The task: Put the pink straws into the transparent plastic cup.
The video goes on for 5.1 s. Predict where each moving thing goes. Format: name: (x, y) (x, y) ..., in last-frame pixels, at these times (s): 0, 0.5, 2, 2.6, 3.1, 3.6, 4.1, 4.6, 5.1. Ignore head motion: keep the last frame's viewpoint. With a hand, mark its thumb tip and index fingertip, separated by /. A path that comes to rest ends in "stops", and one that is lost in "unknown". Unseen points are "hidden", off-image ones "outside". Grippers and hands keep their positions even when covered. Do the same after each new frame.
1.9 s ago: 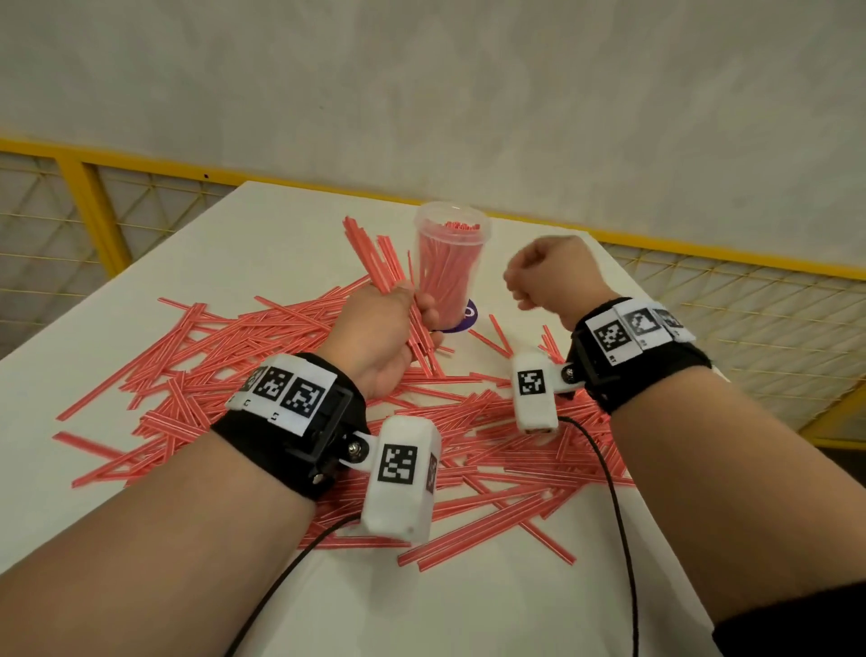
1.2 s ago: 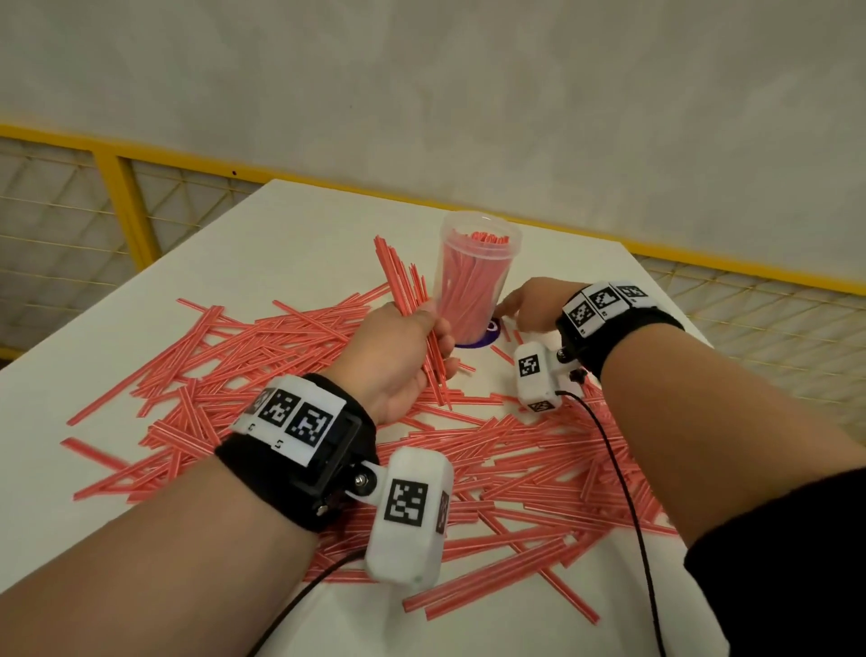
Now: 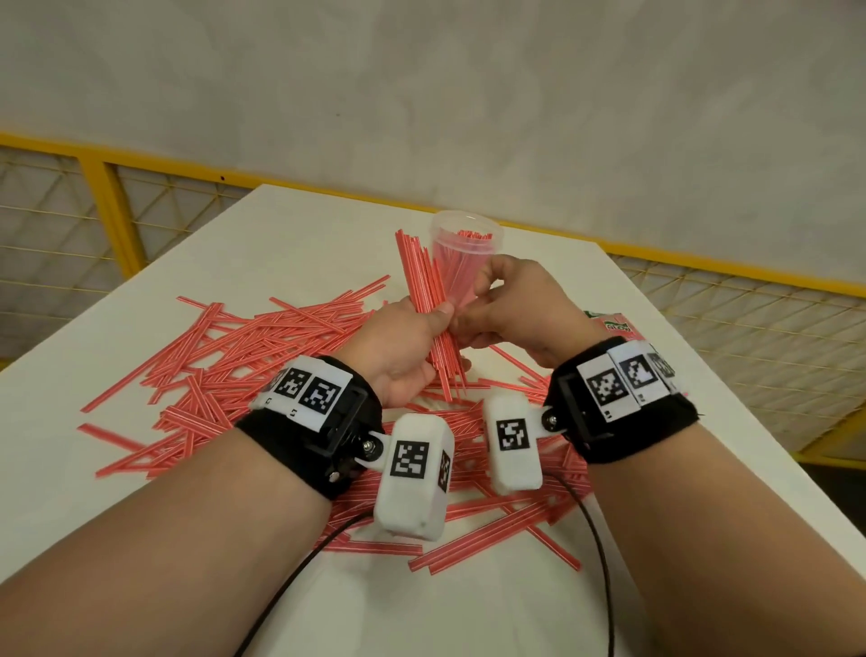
bunch of pink straws: (430, 309) (464, 296) (518, 304) (514, 327) (511, 220) (467, 179) (452, 191) (436, 186) (422, 194)
left hand: (453, 307)/(463, 304) (478, 315)/(482, 305) (500, 291)/(518, 214) (492, 306)/(546, 264) (523, 276)/(487, 276) (482, 193)/(480, 216) (469, 193)/(472, 214) (456, 189)/(461, 208) (442, 195)/(439, 219)
right hand: (457, 328)/(480, 294) (461, 277)/(453, 301) (501, 300)/(504, 271) (496, 318)/(496, 274) (504, 201)/(504, 188) (462, 150)/(457, 148) (486, 174)/(498, 149) (493, 174)/(505, 144) (520, 160)/(538, 120)

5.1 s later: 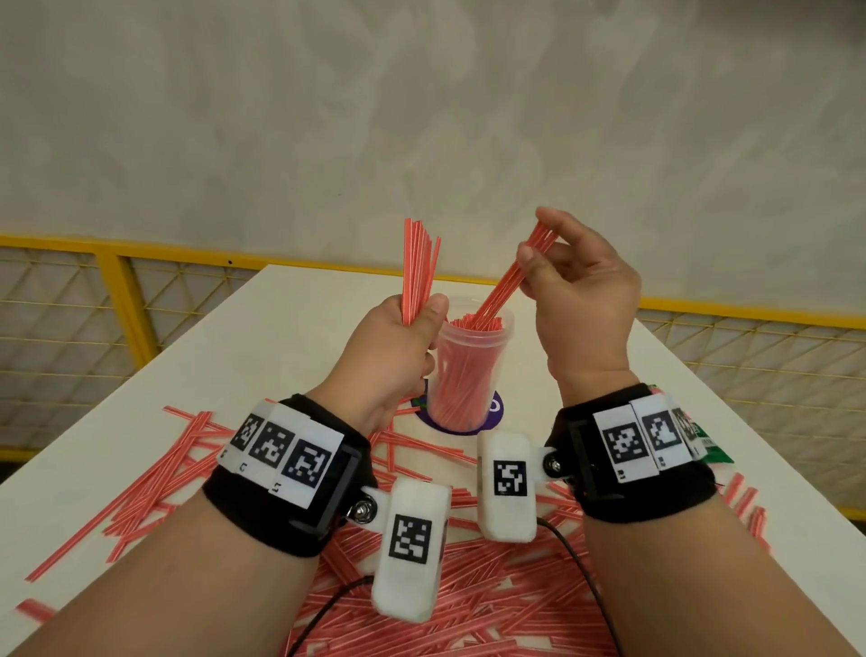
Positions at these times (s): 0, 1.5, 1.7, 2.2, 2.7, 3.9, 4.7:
bunch of pink straws: (418, 291) (447, 296) (445, 295) (438, 294) (405, 296) (450, 296) (413, 296)
left hand: (440, 290)/(439, 315) (462, 302)/(471, 314) (461, 302)/(470, 311) (458, 301)/(466, 303) (426, 300)/(436, 311) (462, 300)/(473, 312) (429, 298)/(445, 316)
right hand: (524, 248)/(540, 208) (478, 278)/(485, 250) (479, 275)/(487, 247) (474, 274)/(484, 243) (560, 234)/(590, 204) (473, 278)/(478, 255) (534, 252)/(545, 222)

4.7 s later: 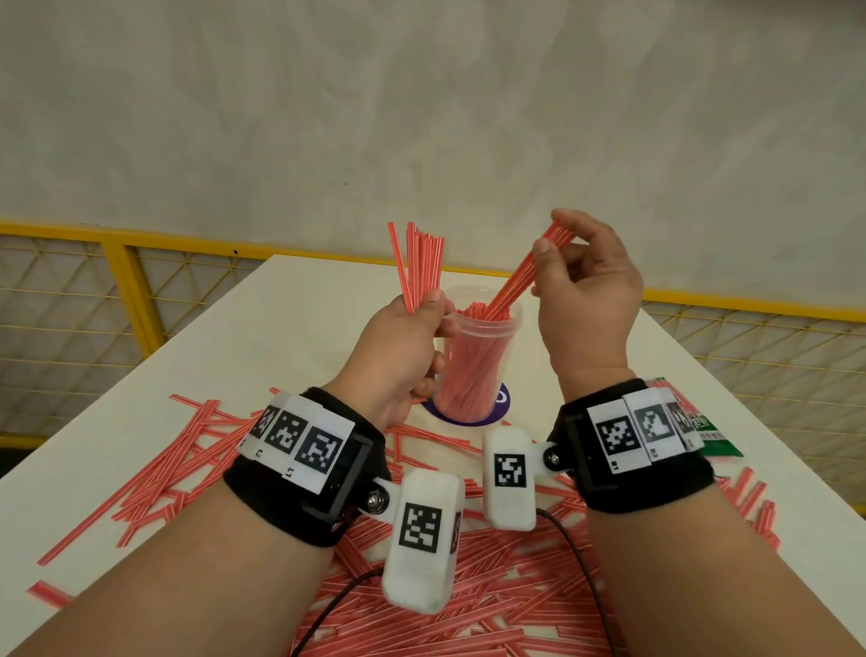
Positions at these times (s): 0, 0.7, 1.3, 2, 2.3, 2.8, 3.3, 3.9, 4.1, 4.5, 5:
bunch of pink straws: (421, 284) (420, 282) (411, 279) (438, 280) (449, 281) (446, 276) (444, 273) (426, 273) (428, 274) (426, 273) (448, 277)
transparent plastic cup: (475, 356) (477, 379) (469, 375) (473, 369) stops
left hand: (437, 287)/(453, 305) (435, 286)/(450, 305) (427, 281)/(445, 297) (452, 281)/(470, 300) (476, 287)/(488, 304) (468, 286)/(478, 297) (467, 279)/(479, 290) (439, 278)/(453, 296) (440, 280)/(454, 299) (438, 279)/(454, 296) (473, 288)/(476, 309)
right hand: (545, 240)/(556, 209) (488, 299)/(469, 299) (448, 350)/(468, 364) (474, 267)/(473, 258) (473, 268)/(486, 238) (472, 269)/(489, 228) (478, 268)/(494, 225) (546, 231)/(572, 178) (526, 243)/(540, 189) (471, 301)/(476, 341) (480, 254)/(494, 216)

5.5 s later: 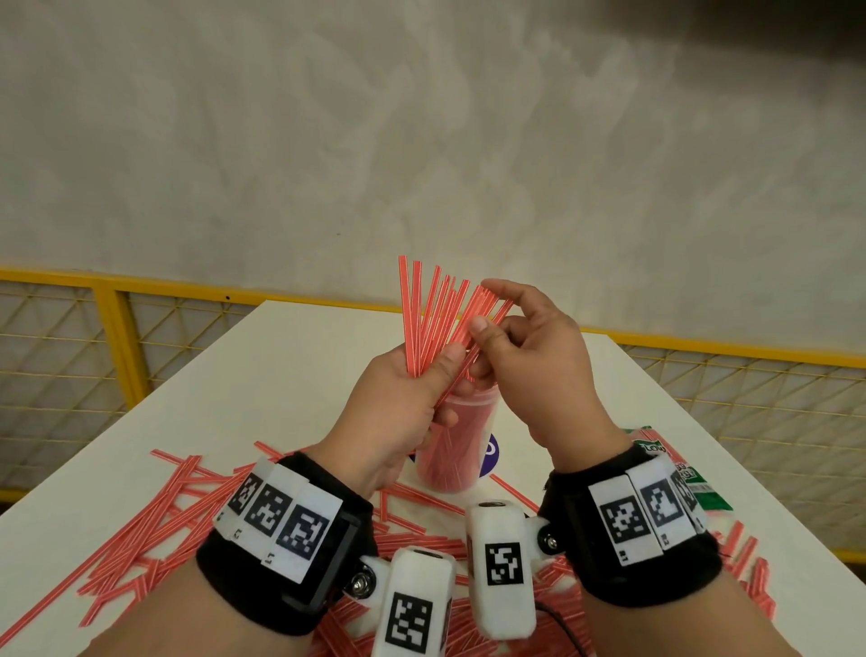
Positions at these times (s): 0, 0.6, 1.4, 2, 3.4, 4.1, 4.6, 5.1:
bunch of pink straws: (434, 331) (421, 329) (416, 333) (426, 326) (447, 341) (419, 342) stops
left hand: (454, 337)/(463, 355) (436, 334)/(455, 353) (426, 330)/(443, 357) (427, 332)/(448, 369) (458, 348)/(475, 364) (428, 344)/(451, 360) stops
right hand: (474, 317)/(479, 282) (493, 303)/(500, 271) (497, 312)/(494, 279) (478, 358)/(462, 342) (481, 319)/(484, 294) (539, 289)/(547, 263) (514, 304)/(513, 269) (492, 324)/(484, 295)

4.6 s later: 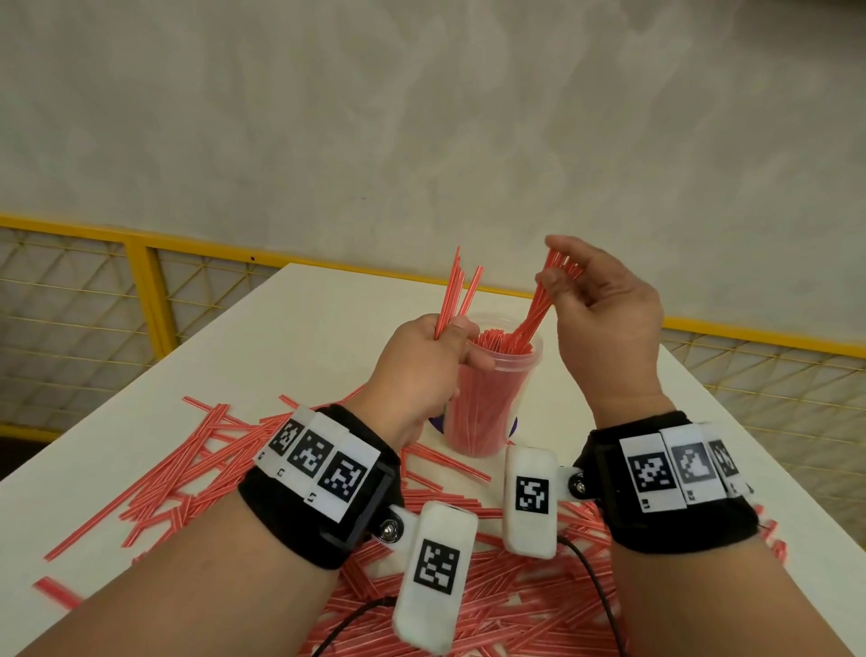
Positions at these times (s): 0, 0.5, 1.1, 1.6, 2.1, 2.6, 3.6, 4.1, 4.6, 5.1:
bunch of pink straws: (451, 309) (450, 308) (455, 306) (477, 305) (480, 308) (454, 298) (447, 302) (474, 332) (480, 337) (539, 309)
left hand: (460, 314)/(477, 326) (459, 311)/(479, 325) (466, 306)/(484, 328) (490, 304)/(511, 343) (491, 299)/(515, 345) (465, 294)/(485, 333) (464, 301)/(481, 340) (519, 359)/(494, 381) (525, 389)/(489, 382) (472, 367)/(479, 323)
right hand: (547, 268)/(550, 230) (523, 288)/(517, 257) (519, 283)/(505, 291) (502, 276)/(519, 243) (506, 285)/(510, 261) (572, 252)/(583, 228) (519, 282)/(503, 284) (493, 290)/(504, 240) (499, 292)/(497, 283) (583, 254)/(577, 236)

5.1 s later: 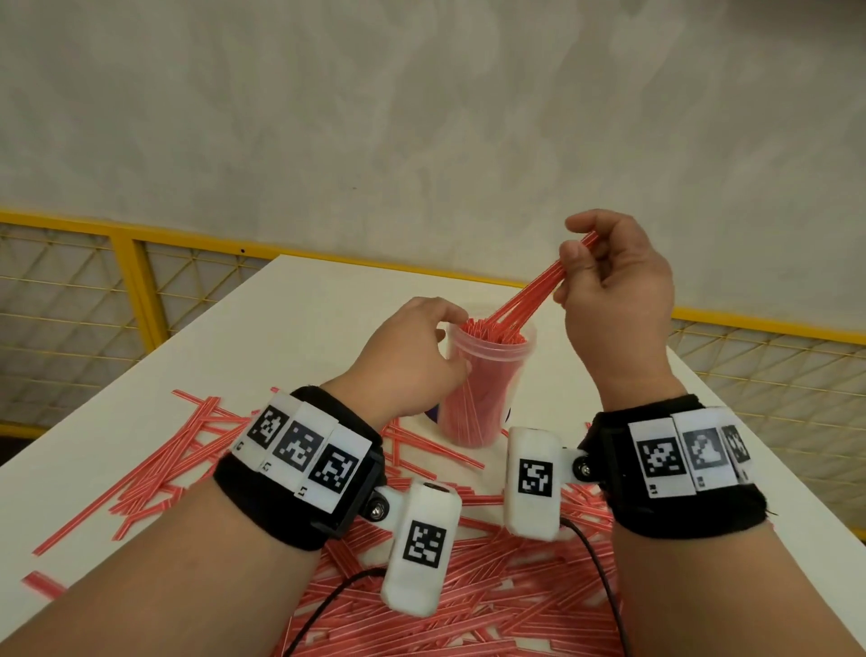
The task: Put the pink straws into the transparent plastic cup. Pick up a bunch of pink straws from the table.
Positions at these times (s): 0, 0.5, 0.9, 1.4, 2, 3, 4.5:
pile of loose pink straws: (474, 564) (474, 564) (474, 564) (474, 564) (416, 600) (425, 543) (422, 498)
left hand: (464, 355)/(470, 311) (460, 350)/(470, 309) (447, 352)/(468, 302) (454, 307)/(468, 299) outside/(399, 560) outside/(370, 549) (401, 546)/(403, 496)
right hand: (574, 239)/(568, 221) (517, 298)/(489, 289) (537, 346)/(495, 338) (546, 321)/(521, 319) outside/(472, 570) outside/(511, 582) (451, 553)/(446, 506)

